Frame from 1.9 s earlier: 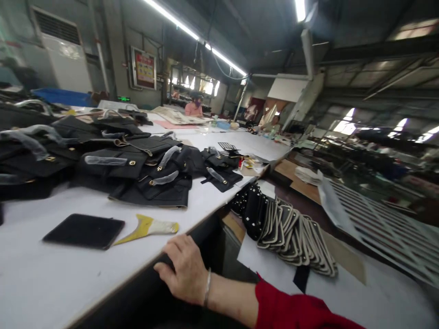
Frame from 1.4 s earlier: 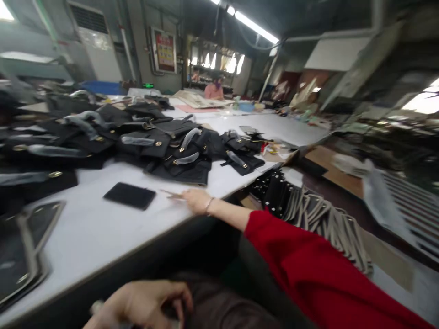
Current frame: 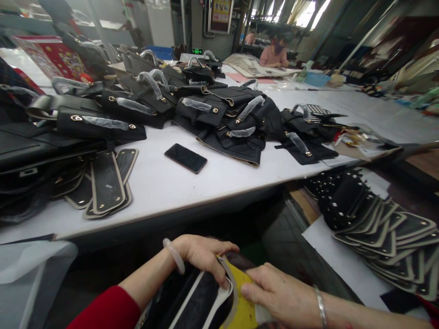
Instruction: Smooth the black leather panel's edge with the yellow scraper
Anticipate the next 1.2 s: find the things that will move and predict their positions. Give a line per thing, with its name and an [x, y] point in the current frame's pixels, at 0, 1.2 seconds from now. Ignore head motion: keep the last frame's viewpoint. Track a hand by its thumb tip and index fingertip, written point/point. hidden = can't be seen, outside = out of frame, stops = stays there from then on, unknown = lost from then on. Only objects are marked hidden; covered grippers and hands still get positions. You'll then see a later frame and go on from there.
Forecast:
yellow scraper: [241, 302] [227, 301]
left hand: [227, 302]/[241, 254] [220, 286]/[238, 240]
right hand: [245, 287]/[248, 306] [223, 291]/[229, 321]

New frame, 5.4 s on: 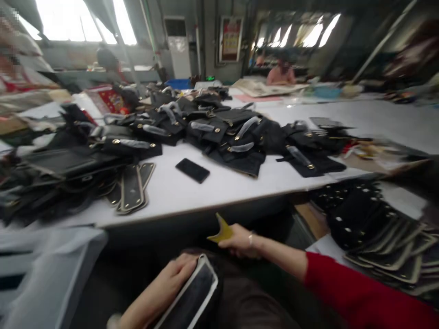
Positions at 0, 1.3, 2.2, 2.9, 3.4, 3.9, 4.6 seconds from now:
yellow scraper: [224, 233] [212, 257] [215, 260] [216, 280] [227, 286] [214, 242] [210, 251]
black leather bag piece with cream-edged panel: [191, 295] [192, 293] [195, 298] [184, 326] outside outside outside
left hand: [203, 255]/[206, 269] [193, 265]/[200, 261] [192, 270]/[201, 264] [195, 273]/[202, 269] [191, 271]/[197, 277] [196, 268]/[200, 265] [192, 266]/[199, 262]
right hand: [223, 235]/[226, 244] [189, 252]/[200, 245] [190, 257]/[203, 249] [196, 261]/[208, 261] [206, 262]/[220, 270] [199, 254]/[202, 246] [198, 261]/[196, 254]

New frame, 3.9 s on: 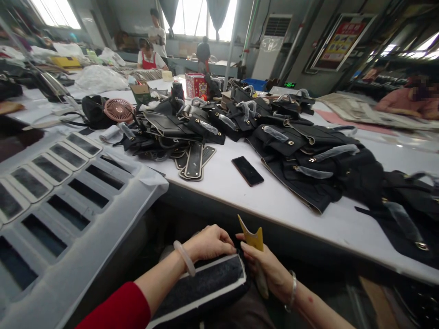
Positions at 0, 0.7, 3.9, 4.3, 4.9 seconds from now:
yellow scraper: [255, 243] [249, 248] [150, 284] [148, 283] [149, 280]
black leather bag piece with cream-edged panel: [199, 289] [200, 291] hidden [160, 305] [161, 302]
right hand: [242, 244]/[238, 238] [238, 248]/[233, 241] [124, 280]/[144, 270] [120, 286]/[141, 273] [118, 294]/[139, 275]

